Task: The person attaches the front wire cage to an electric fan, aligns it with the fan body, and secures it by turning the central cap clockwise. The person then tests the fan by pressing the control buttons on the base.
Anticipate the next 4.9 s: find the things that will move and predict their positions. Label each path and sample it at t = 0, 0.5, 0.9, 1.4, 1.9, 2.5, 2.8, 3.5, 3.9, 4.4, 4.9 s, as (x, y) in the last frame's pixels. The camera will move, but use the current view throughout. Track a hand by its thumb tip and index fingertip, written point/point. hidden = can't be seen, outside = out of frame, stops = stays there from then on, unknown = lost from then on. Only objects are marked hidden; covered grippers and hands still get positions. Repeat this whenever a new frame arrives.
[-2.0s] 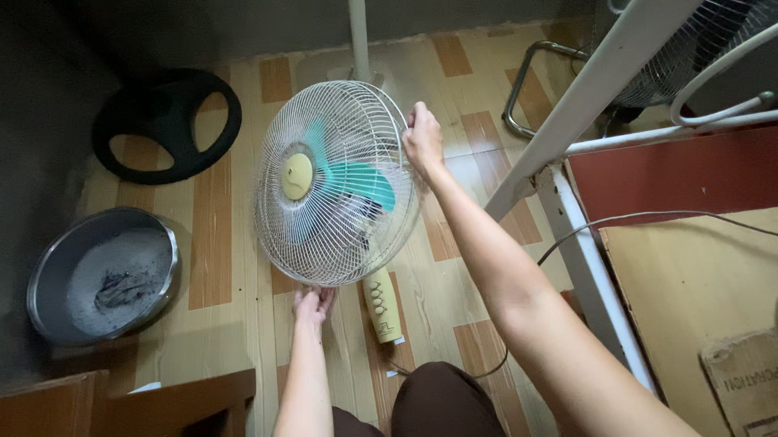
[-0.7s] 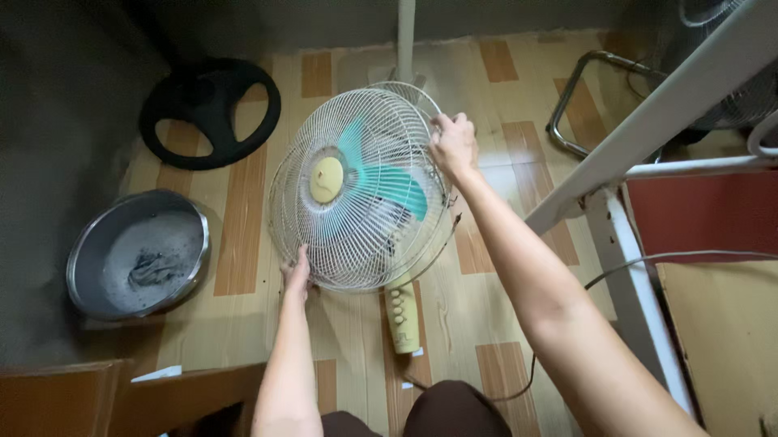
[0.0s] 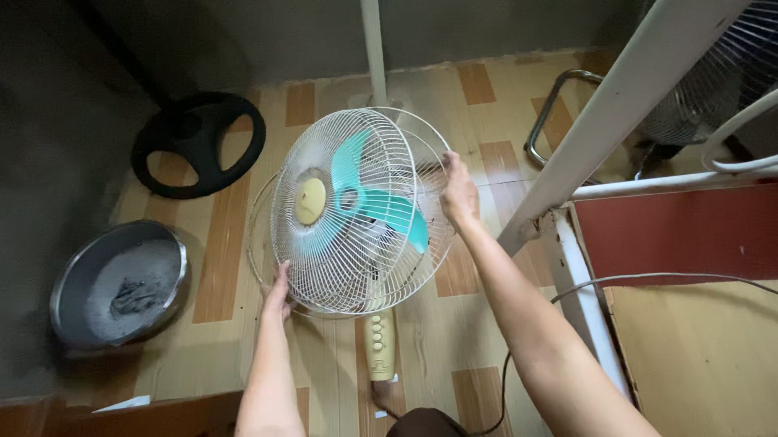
white wire front fan cage: (328, 206) (328, 207) (338, 195) (368, 187) (379, 180) (384, 183) (385, 194) (394, 191) (381, 190) (387, 191) (389, 191)
electric fan with teal blades: (365, 225) (364, 220) (368, 215) (377, 215) (386, 205) (389, 210) (388, 217) stops
left hand: (288, 261)/(274, 271) (292, 262)/(301, 268) (298, 253)/(278, 250) (308, 245)/(274, 217) (279, 216)/(282, 217) (281, 210)/(297, 206) (273, 213)/(294, 213) (281, 194)/(289, 185) (279, 193)/(281, 189) (281, 201)/(280, 196) (282, 206)/(282, 205)
right hand: (455, 181)/(446, 154) (411, 165)/(437, 146) (423, 177)/(451, 150) (456, 193)/(490, 170) (472, 193)/(486, 183) (480, 199)/(489, 186) (473, 196)/(494, 199) (493, 208)/(504, 211) (496, 200)/(504, 199) (504, 200)/(503, 199) (505, 198)/(505, 197)

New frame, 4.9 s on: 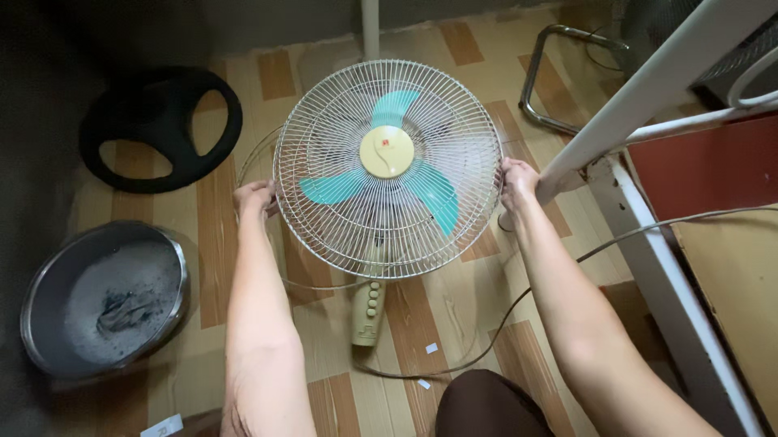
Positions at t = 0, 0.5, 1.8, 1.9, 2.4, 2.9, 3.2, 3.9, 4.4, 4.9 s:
white wire front fan cage: (387, 159) (387, 160) (397, 165) (400, 165) stops
electric fan with teal blades: (385, 186) (387, 187) (396, 193) stops
left hand: (273, 184)/(272, 185) (278, 188)/(275, 186) (288, 208)/(291, 204) (288, 207)/(294, 201) (288, 207)/(288, 203) (296, 210)/(295, 201) stops
right hand: (503, 157)/(502, 157) (499, 183)/(497, 180) (516, 190)/(512, 186) (515, 194)/(511, 189) (523, 191)/(525, 186) (518, 196)/(515, 187) (520, 199)/(520, 192) (521, 203)/(532, 181) (369, 192)/(383, 148) (374, 196)/(390, 157)

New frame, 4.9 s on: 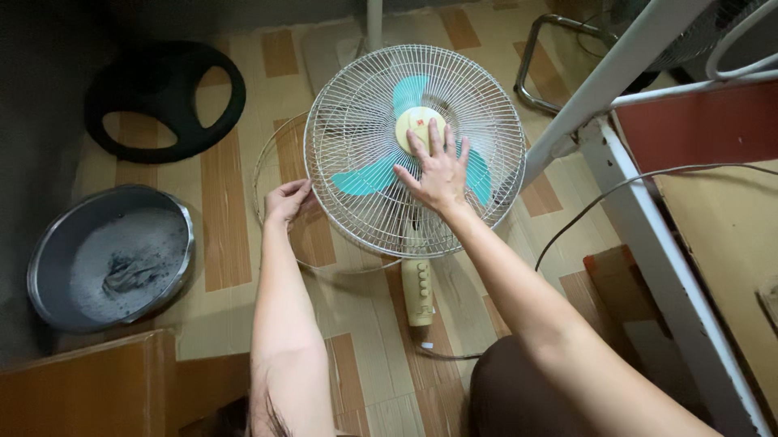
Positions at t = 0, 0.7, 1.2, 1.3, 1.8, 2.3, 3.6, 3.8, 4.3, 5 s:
thin white retaining ring: (344, 189) (345, 190) (338, 186) (339, 183) (399, 186) (406, 172) (411, 164) (411, 164) (412, 165) (415, 169)
left hand: (309, 182)/(311, 181) (291, 261)/(283, 267) (301, 256)/(294, 261) (299, 245)/(297, 249) (306, 204)/(307, 194) (303, 194)/(306, 196) (312, 195)/(310, 193) (314, 197)/(310, 194) (312, 193)/(306, 185) (305, 166)/(305, 166)
right hand: (396, 167)/(409, 132) (394, 167)/(408, 132) (392, 166)/(406, 130) (391, 166)/(405, 129) (390, 167)/(404, 132) (390, 167)/(404, 131) (390, 168)/(404, 133) (391, 168)/(404, 132) (386, 154)/(401, 128) (392, 139)/(394, 119)

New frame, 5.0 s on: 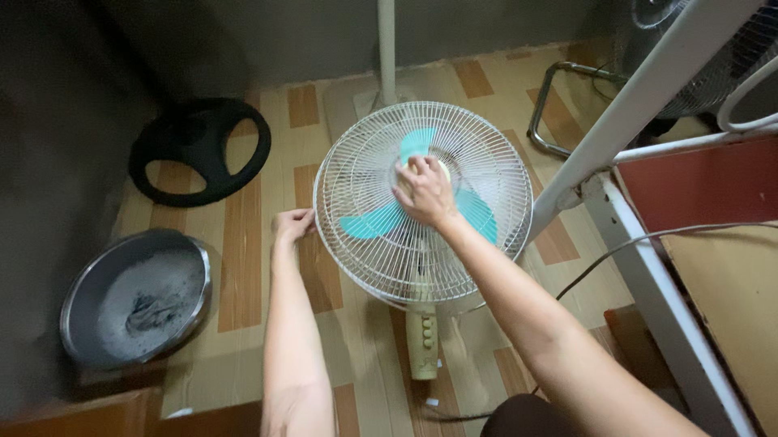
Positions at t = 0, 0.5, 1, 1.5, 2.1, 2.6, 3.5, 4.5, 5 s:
white wire front fan cage: (423, 187) (426, 182) (431, 180) (426, 172) (422, 176) (415, 175) stops
left hand: (315, 207)/(316, 207) (316, 196)/(313, 190) (310, 202)/(308, 194) (307, 191)/(308, 180) (317, 174)/(318, 177) (312, 185)/(312, 188) stops
right hand: (395, 188)/(397, 169) (392, 184)/(396, 154) (393, 183)/(395, 151) (390, 177)/(392, 145) (391, 176)/(395, 145) (386, 181)/(388, 147) (384, 185)/(385, 151) stops

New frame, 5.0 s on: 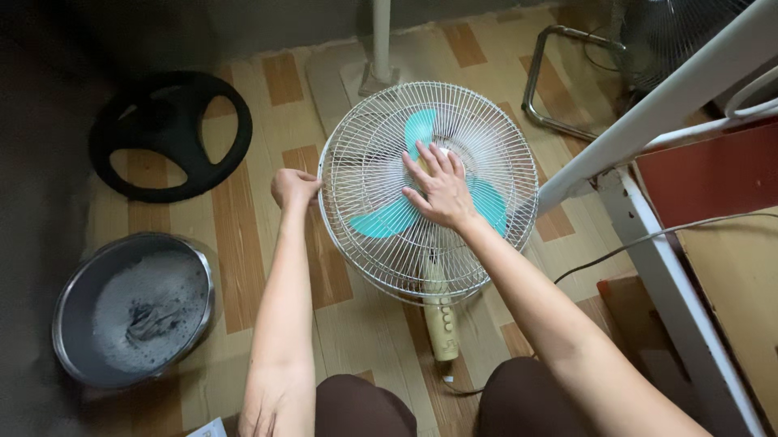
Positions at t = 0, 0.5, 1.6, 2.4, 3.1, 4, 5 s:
white wire front fan cage: (434, 176) (435, 174) (441, 180) (435, 188) (436, 188) (434, 186) (438, 196)
thin white retaining ring: (427, 199) (427, 201) (431, 200) (428, 202) (430, 204) (429, 208) (432, 216)
left hand: (320, 181)/(316, 181) (322, 184)/(318, 184) (325, 183)/(319, 182) (324, 185)/(320, 186) (323, 185)/(320, 187) (323, 182)/(321, 169) (328, 171)/(326, 165)
right hand: (404, 189)/(405, 153) (404, 182)/(404, 154) (346, 123)/(337, 120) (343, 119)/(360, 117) (372, 97)/(368, 90) (365, 103)/(363, 105) (362, 111)/(362, 111)

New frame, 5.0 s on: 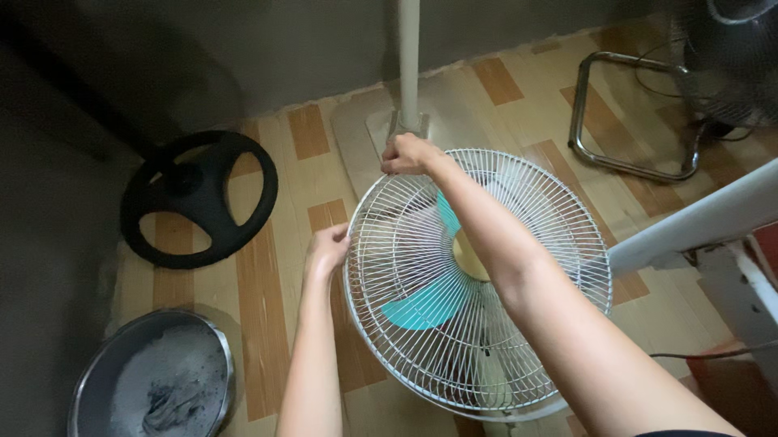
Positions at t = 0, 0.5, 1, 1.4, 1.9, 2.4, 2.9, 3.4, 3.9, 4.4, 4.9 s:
white wire front fan cage: (481, 263) (480, 264) (476, 264) (477, 265) (481, 266) (475, 271) (474, 270) (473, 272) (461, 277) (468, 274) (469, 277)
left hand: (351, 236)/(349, 228) (348, 240)/(345, 235) (357, 231)/(351, 220) (355, 211)/(351, 213) (357, 216)/(354, 222) (366, 187)/(366, 184) (368, 193)/(363, 195) (366, 197)/(361, 196) (358, 201)/(354, 200) (366, 196)/(361, 194) (372, 195)/(367, 194)
right hand: (387, 171)/(387, 170) (386, 171)/(386, 168) (386, 172)/(385, 166) (386, 172)/(386, 169) (392, 172)/(386, 172) (386, 172)/(383, 171) (388, 172)/(387, 169) (429, 146)/(439, 154) (495, 158)/(495, 165) (508, 155)/(515, 162) (520, 164)/(520, 166)

